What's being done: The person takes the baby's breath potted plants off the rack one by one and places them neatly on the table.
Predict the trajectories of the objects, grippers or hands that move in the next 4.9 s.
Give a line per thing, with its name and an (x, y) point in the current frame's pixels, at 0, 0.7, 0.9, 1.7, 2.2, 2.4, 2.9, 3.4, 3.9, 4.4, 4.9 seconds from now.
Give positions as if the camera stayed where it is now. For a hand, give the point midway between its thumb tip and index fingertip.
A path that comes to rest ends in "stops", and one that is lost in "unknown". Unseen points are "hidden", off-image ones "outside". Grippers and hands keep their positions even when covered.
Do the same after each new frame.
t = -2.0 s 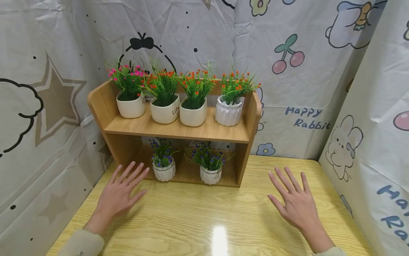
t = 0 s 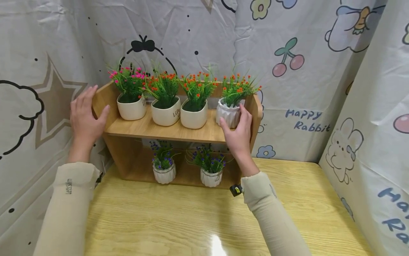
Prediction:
ribbed white pot with orange flowers: (231, 106) (231, 106) (231, 105) (227, 107) (226, 110) (225, 111) (225, 115) (224, 120) (230, 129) (241, 140) (266, 145)
right hand: (230, 111) (232, 108) (233, 107) (228, 110) (227, 114) (227, 116) (227, 120) (226, 126) (230, 137) (242, 148) (267, 154)

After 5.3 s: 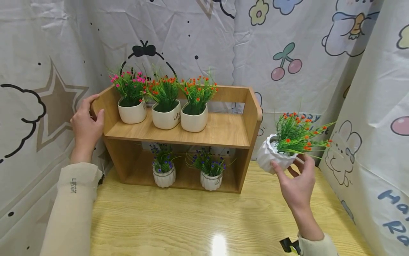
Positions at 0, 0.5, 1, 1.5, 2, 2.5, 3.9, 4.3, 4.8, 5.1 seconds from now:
ribbed white pot with orange flowers: (281, 147) (282, 150) (275, 155) (265, 161) (263, 164) (262, 166) (260, 169) (260, 169) stops
right hand: (281, 155) (281, 156) (275, 160) (266, 165) (263, 167) (262, 169) (260, 173) (260, 173) (263, 175) (264, 176)

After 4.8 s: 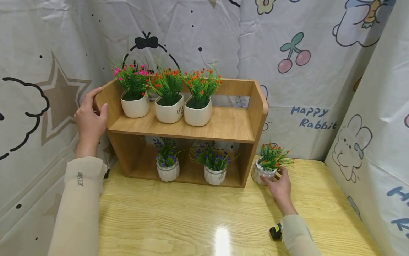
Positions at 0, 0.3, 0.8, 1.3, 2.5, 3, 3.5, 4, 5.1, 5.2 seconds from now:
smooth white pot with orange flowers: (199, 103) (199, 103) (199, 103) (199, 103) (199, 103) (199, 103) (199, 103) (199, 104) (205, 115) (205, 116)
right hand: (267, 170) (268, 172) (268, 173) (267, 173) (227, 126) (205, 106) (202, 105) (203, 107) (206, 118) (207, 120)

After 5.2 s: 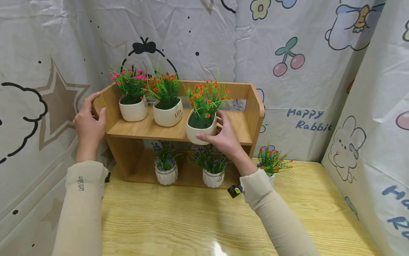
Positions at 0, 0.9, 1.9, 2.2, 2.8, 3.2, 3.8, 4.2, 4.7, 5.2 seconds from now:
smooth white pot with orange flowers: (203, 119) (218, 140) (241, 157) (252, 161) (278, 162) (293, 163) (307, 162) (307, 166) (303, 171) (301, 175)
right hand: (205, 122) (221, 144) (245, 162) (256, 166) (278, 167) (292, 167) (305, 165) (305, 170) (302, 174) (300, 177)

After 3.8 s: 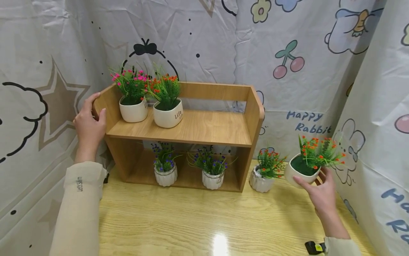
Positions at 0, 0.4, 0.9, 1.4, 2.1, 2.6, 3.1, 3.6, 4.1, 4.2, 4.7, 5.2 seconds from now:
smooth white pot with orange flowers: (306, 164) (306, 168) (303, 173) (301, 177) (297, 181) stops
right hand: (304, 168) (304, 172) (302, 176) (299, 179) (296, 183) (296, 183) (305, 180) (299, 161) (218, 148) (211, 140) (183, 112) (175, 107)

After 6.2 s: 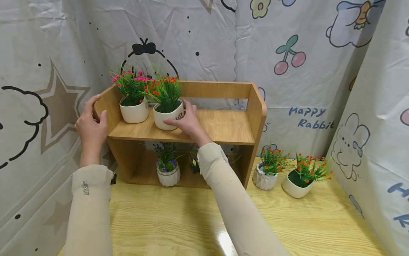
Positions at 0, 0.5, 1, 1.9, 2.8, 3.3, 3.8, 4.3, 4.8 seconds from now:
white "Life" pot with orange flowers: (168, 107) (169, 108) (175, 112) (203, 143) (249, 173) (263, 184) (269, 192) (271, 194) (271, 197)
right hand: (174, 110) (176, 111) (182, 115) (208, 148) (252, 177) (265, 186) (271, 193) (273, 196) (274, 198)

